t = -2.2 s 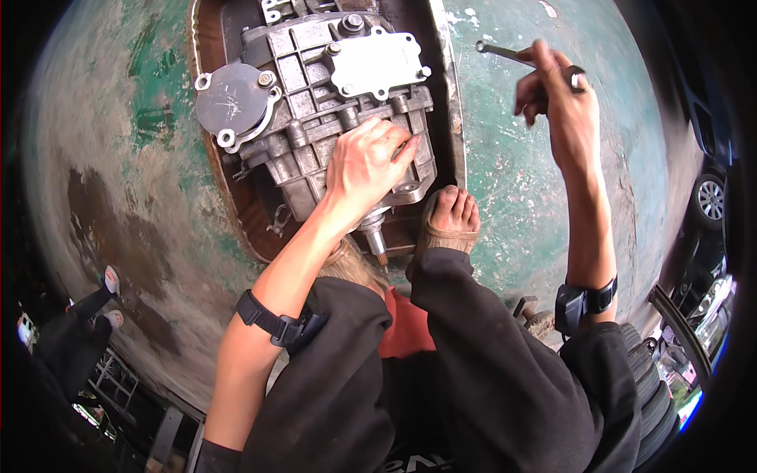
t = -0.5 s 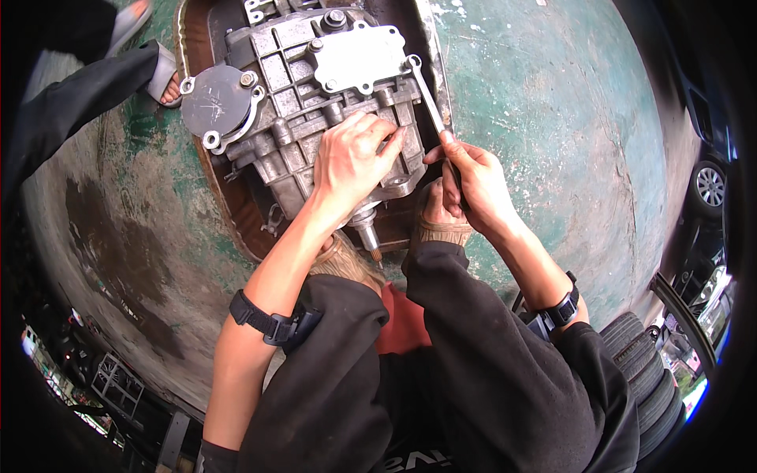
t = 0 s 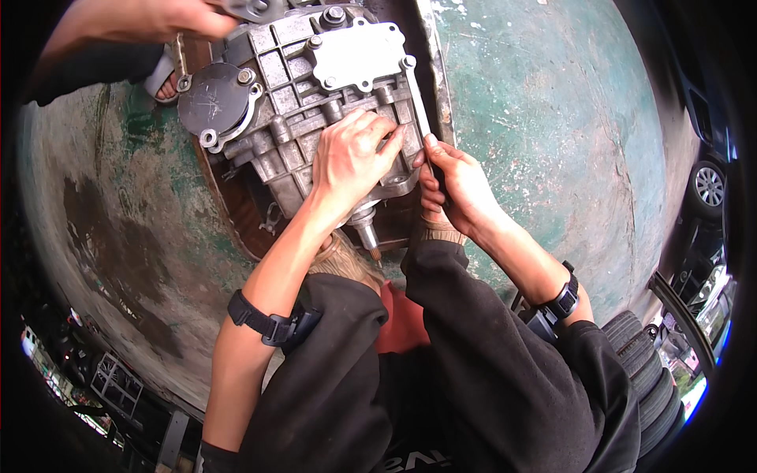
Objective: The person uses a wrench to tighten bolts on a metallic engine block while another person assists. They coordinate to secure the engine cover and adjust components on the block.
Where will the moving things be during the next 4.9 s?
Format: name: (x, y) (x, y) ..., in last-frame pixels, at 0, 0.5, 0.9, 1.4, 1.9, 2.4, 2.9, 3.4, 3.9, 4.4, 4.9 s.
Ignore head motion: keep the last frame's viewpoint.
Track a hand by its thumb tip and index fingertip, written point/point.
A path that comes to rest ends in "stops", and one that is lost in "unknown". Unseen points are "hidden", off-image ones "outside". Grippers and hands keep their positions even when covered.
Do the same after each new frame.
silver combination wrench: (423, 124) (435, 111) (443, 107) (442, 23) (422, 13) (391, 6) outside (311, 18) (365, 104) (426, 99) (480, 49)
left hand: (397, 132)/(389, 129) (399, 131)/(389, 129) (397, 132)/(387, 130) (397, 131)/(387, 130) (398, 131)/(387, 131) (402, 129)/(393, 129) (402, 135)/(398, 131) (403, 133)/(398, 128) (400, 136)/(400, 124) (415, 131)/(410, 126) (423, 129)/(414, 125)
right hand: (432, 133)/(420, 161) (448, 126)/(443, 158) (455, 120)/(458, 149) (451, 16)/(459, 13) outside outside outside (340, 33)/(324, 9) (391, 115)/(372, 83) (434, 127)/(433, 121) (510, 50)/(511, 42)

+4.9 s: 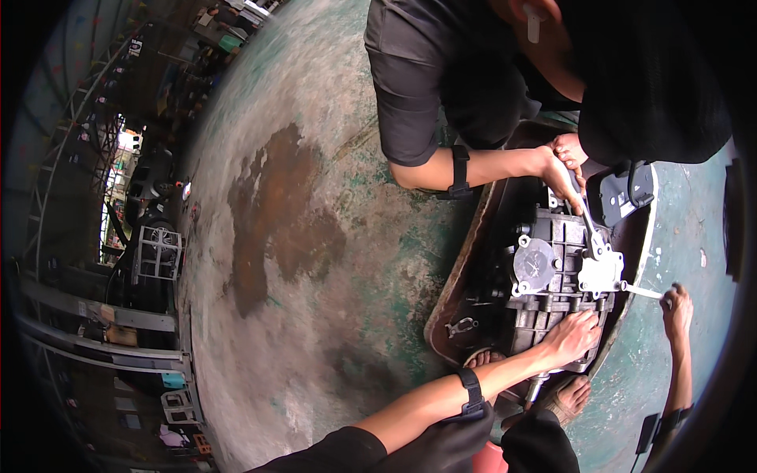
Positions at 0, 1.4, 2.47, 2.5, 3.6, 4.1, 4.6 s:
silver combination wrench: (651, 294) (632, 338) (630, 306) (630, 306) (632, 238) (627, 236) (622, 234)
right hand: (666, 304)/(670, 297) (657, 315)/(654, 314) (645, 322)/(644, 321) (645, 321)/(644, 320) (638, 214)/(636, 211) (630, 215)/(631, 207) (624, 214)/(629, 201)

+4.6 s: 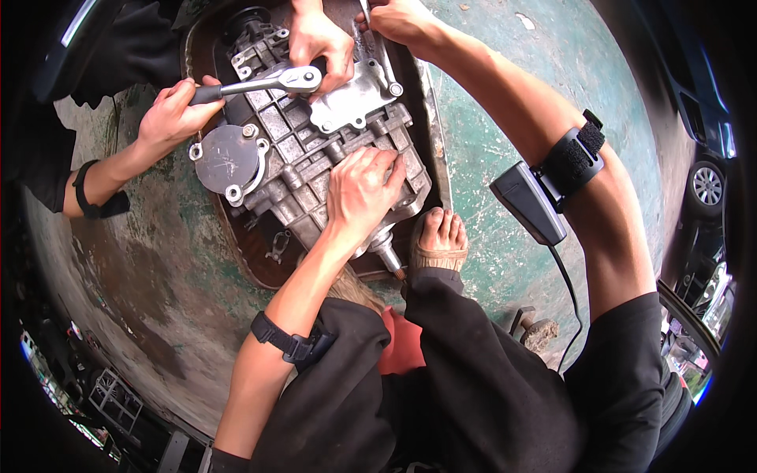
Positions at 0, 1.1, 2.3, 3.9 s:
silver combination wrench: (377, 40) (364, 42) (350, 41) (452, 131)
right hand: (363, 20)/(367, 5) (358, 41)/(359, 25) (347, 44)/(349, 33) (481, 153)/(478, 151)

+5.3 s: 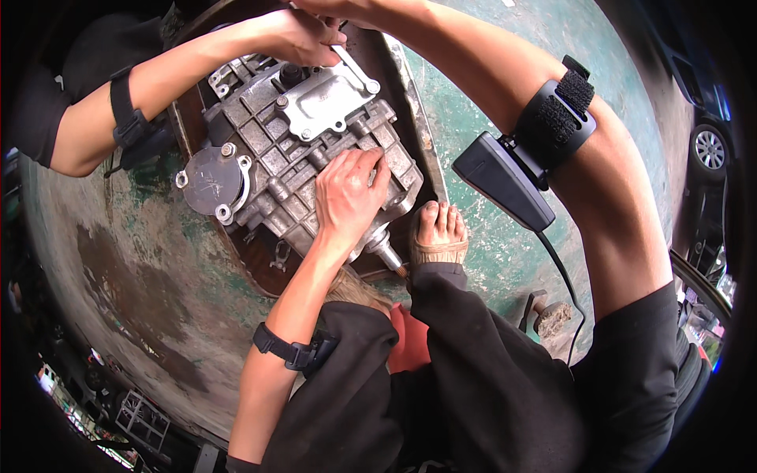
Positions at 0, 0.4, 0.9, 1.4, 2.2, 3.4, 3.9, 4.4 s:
silver combination wrench: (339, 50) (332, 76) (322, 114) (313, 158) hidden hidden hidden hidden
left hand: (381, 159)/(377, 154) (384, 162)/(375, 151) (387, 163)/(382, 155) (380, 160)/(375, 153) (377, 159)/(373, 151) (372, 162)/(365, 152) (310, 134)/(294, 126) (310, 133)/(298, 132)
right hand: (244, 30)/(260, 34) (231, 114)/(238, 104) (440, 98)/(428, 96) (448, 179)/(448, 177) (436, 188)/(443, 177) (446, 182)/(450, 171) (421, 159)/(422, 153) (385, 157)/(385, 152)

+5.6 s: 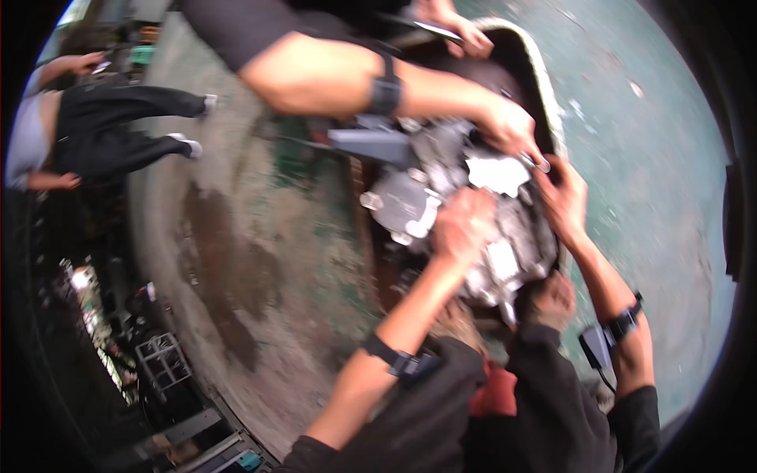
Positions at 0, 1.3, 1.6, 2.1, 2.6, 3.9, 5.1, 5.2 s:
silver combination wrench: hidden hidden hidden (462, 203) (501, 184) (534, 217) (564, 221) (563, 219)
left hand: (487, 205)/(481, 199) (487, 193)/(477, 186) (485, 193)/(476, 187) (484, 200)/(472, 196) (483, 194)/(475, 187) (514, 207)/(497, 208) (500, 250)/(487, 262) (498, 251)/(486, 262)
right hand: (538, 170)/(544, 160) (532, 167)/(538, 160) (534, 169)/(538, 156) (532, 172)/(533, 160) (562, 185)/(563, 174) (531, 225)/(549, 218) (547, 178)/(543, 191) (545, 176)/(541, 189)

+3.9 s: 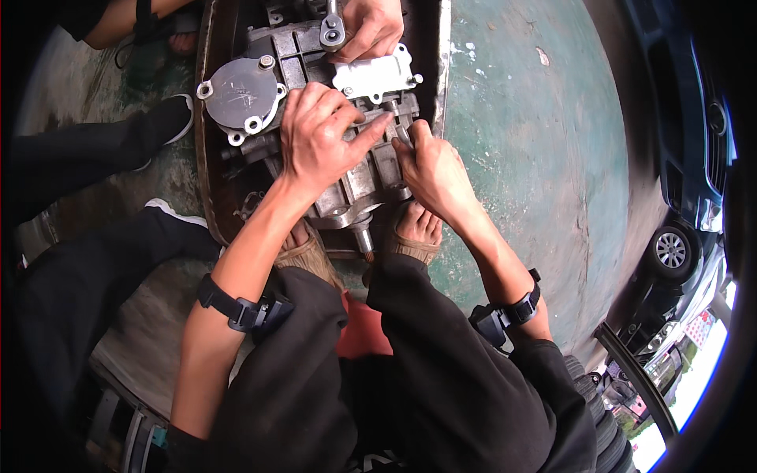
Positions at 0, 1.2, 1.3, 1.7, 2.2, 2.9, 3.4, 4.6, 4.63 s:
silver combination wrench: (402, 136) (436, 147) (435, 143) (418, 145) (446, 118) (426, 39) (430, 39) (425, 33) (427, 29)
left hand: (380, 118)/(360, 117) (357, 168)/(341, 180) (356, 169)/(340, 180) (355, 166)/(339, 182) stops
right hand: (397, 144)/(419, 140) (424, 98)/(416, 111) (422, 96)/(415, 108) (416, 93)/(408, 103) (430, 97)/(426, 101) (427, 40)/(430, 40) (424, 47)/(426, 42) (408, 37)/(413, 28) (411, 37)/(413, 26)

